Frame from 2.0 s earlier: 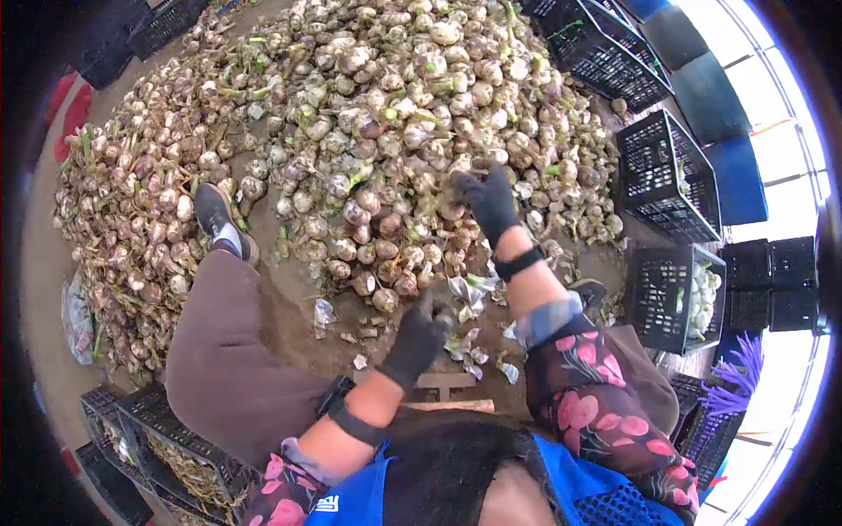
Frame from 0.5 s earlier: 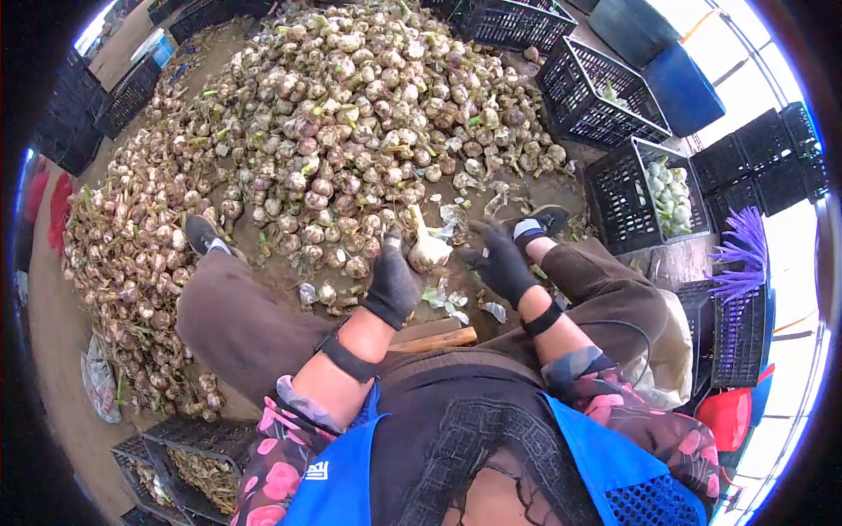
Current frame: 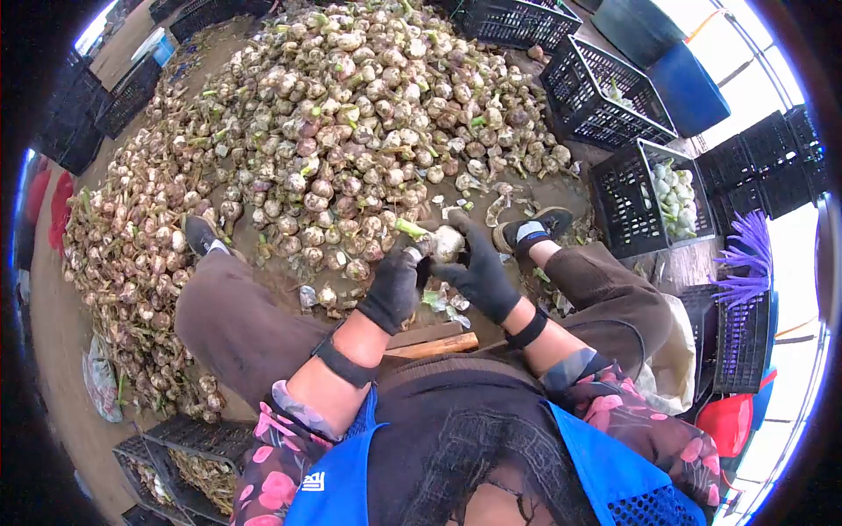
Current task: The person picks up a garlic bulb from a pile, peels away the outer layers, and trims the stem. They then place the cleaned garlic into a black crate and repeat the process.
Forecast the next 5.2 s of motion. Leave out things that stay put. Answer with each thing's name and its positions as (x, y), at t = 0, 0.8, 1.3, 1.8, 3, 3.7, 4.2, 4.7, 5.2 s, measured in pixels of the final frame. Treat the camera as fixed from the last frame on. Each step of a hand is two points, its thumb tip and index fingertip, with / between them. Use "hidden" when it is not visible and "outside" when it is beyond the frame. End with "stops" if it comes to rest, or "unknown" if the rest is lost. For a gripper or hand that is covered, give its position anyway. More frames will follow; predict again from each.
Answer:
garlic bulb with green stem: (446, 242) (451, 238) (456, 253) (465, 233) (454, 252) (447, 255) hidden hidden hidden
small garlic bulb: hidden hidden hidden hidden hidden hidden hidden (366, 251) (430, 240)
left hand: (423, 242)/(433, 232) (428, 238)/(422, 213) (433, 263)/(453, 247) (447, 273)/(438, 244) (440, 283)/(461, 250) (441, 263)/(441, 241) (469, 311)/(482, 286) (392, 261)/(391, 235) (419, 246)/(425, 222)
right hand: (438, 262)/(453, 218) (442, 264)/(458, 209) (455, 245)/(442, 239) (488, 223)/(472, 218) (476, 230)/(482, 232) (453, 263)/(450, 233) (516, 196)/(518, 188) (369, 249)/(367, 243) (486, 202)/(478, 192)

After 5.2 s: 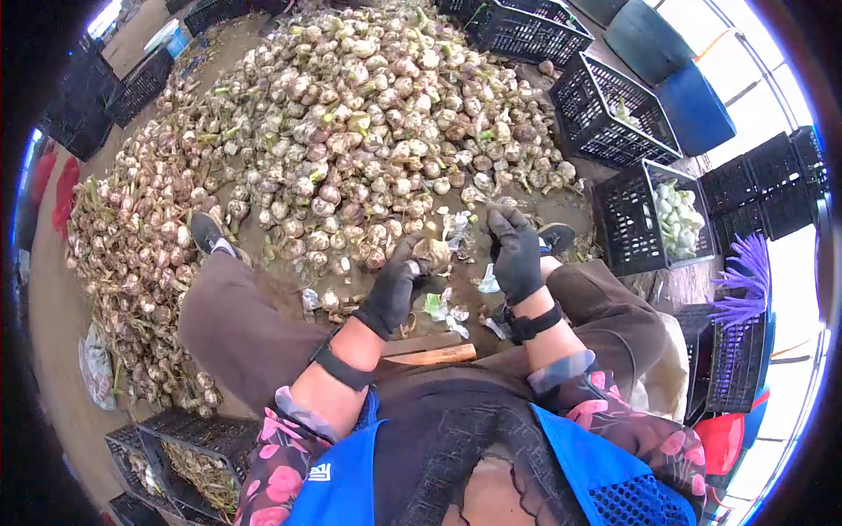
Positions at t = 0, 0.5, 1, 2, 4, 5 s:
small garlic bulb: (435, 254) (459, 268) (456, 261) (470, 260) (466, 275) (462, 281)
left hand: (424, 259)/(431, 236) (439, 263)/(439, 255) (436, 262)/(443, 242) (454, 282)/(475, 240) (446, 288)/(459, 239) (453, 274)/(463, 259)
right hand: (491, 219)/(484, 209) (452, 283)/(464, 245) (454, 279)/(458, 239) (482, 244)/(475, 240) (504, 230)/(495, 226) (476, 257)/(468, 264)

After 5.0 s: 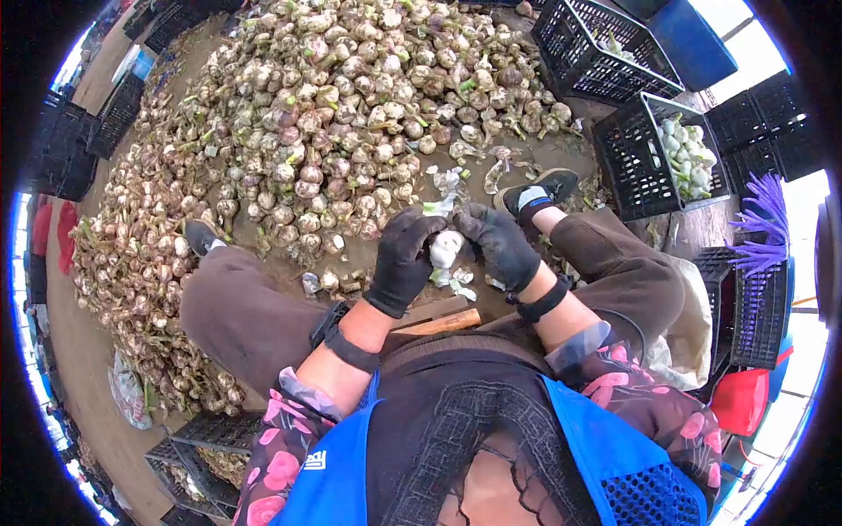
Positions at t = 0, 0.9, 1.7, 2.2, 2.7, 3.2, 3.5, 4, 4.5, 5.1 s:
small garlic bulb: (445, 247) (435, 233) (454, 229) (635, 143) hidden hidden hidden hidden hidden hidden
garlic bulb with long stem: hidden hidden hidden hidden hidden (505, 103) (450, 150) (431, 217) (430, 225) (439, 219)
left hand: (435, 240)/(441, 224) (433, 258)/(429, 211) (440, 249)/(436, 208) (450, 293)/(460, 259) (410, 260)/(415, 233) (414, 247)/(414, 224) (420, 213)/(421, 193) (409, 207)/(417, 193) (402, 221)/(416, 189) (407, 216)/(429, 221)
right hand: (457, 219)/(451, 227) (439, 227)/(431, 221) (467, 204)/(467, 203) (625, 135)/(619, 129) (584, 78)/(578, 69) (502, 105)/(512, 93) (455, 138)/(447, 135) (419, 252)/(427, 188) (421, 256)/(431, 193) (444, 244)/(434, 197)

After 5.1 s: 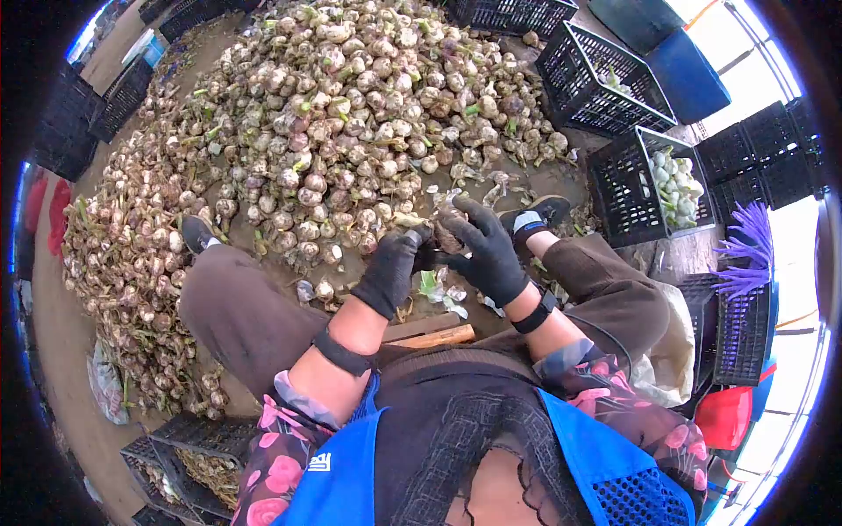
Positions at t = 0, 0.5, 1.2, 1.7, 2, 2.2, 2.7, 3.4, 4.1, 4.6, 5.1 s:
garlic bulb with long stem: (449, 234) (452, 231) (477, 225) (452, 247) (462, 227) (447, 231) (432, 235) (460, 263) (442, 239) (453, 242) (458, 248)
left hand: (419, 230)/(438, 236) (428, 236)/(440, 230) (442, 275)/(437, 240) (398, 237)/(404, 235) (414, 265)/(412, 235) (440, 247)/(444, 221) (432, 265)/(422, 222) (433, 276)/(460, 229) (423, 245)/(431, 201) (447, 247)/(441, 198) (452, 244)/(455, 208)
right hand: (450, 259)/(446, 213) (459, 224)/(452, 209) (482, 216)/(465, 219) (477, 218)/(446, 224) (482, 212)/(460, 213) (460, 226)/(452, 221) (442, 249)/(452, 244) (507, 194)/(501, 204) (503, 222)/(488, 220) (471, 232)/(461, 218) (473, 232)/(467, 213)

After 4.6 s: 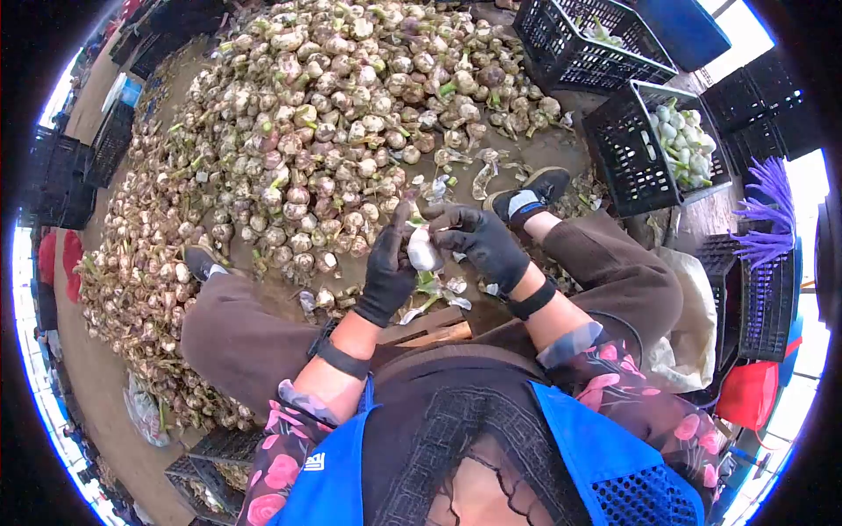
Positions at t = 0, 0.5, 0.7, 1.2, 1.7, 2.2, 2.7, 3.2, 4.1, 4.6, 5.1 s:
garlic bulb with long stem: (424, 249) (425, 257) (420, 264) (418, 272) (422, 246) (637, 130) hidden hidden hidden hidden hidden
large purple garlic bulb: hidden hidden hidden hidden hidden hidden hidden hidden (359, 231) (373, 261) (381, 254)
left hand: (422, 252)/(404, 203) (421, 251)/(415, 215) (420, 259)/(412, 218) (424, 270)/(420, 231) (406, 255)/(407, 210) (418, 265)/(426, 241) (392, 261)/(394, 242) (397, 271)/(400, 249) (332, 250)/(342, 231) (333, 263)/(349, 257) (350, 268)/(351, 220)
right hand: (438, 237)/(428, 222) (438, 239)/(431, 217) (440, 257)/(442, 245) (437, 270)/(437, 255) (447, 241)/(450, 199) (642, 121)/(633, 116) (532, 116)/(538, 107) (478, 74)/(490, 63) (355, 238)/(354, 218) (372, 294)/(374, 236) (393, 255)/(380, 222)

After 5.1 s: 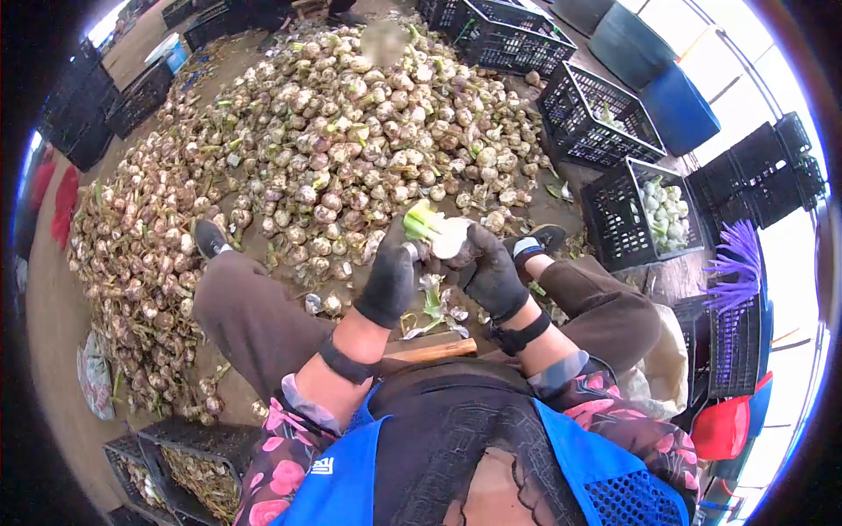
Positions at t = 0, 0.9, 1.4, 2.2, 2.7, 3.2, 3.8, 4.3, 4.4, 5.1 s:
large purple garlic bulb: (450, 238) (467, 269) (484, 240) (441, 236) (434, 245) (404, 234) (157, 391) (338, 356) (350, 357) (158, 462)
left hand: (424, 243)/(429, 208) (429, 264)/(431, 257) (423, 290)/(423, 264) (441, 261)/(437, 220) (438, 270)/(421, 222) (410, 258)/(421, 233) (173, 404)/(162, 369) (349, 393)/(357, 354) (353, 389)/(366, 354) (160, 470)/(151, 447)
right hand: (465, 237)/(449, 216) (461, 268)/(459, 252) (493, 235)/(491, 215) (452, 255)/(468, 230) (456, 255)/(462, 242) (466, 246)/(461, 232) (438, 256)/(435, 254) (340, 378)/(317, 325) (356, 382)/(330, 328) (455, 242)/(442, 237)

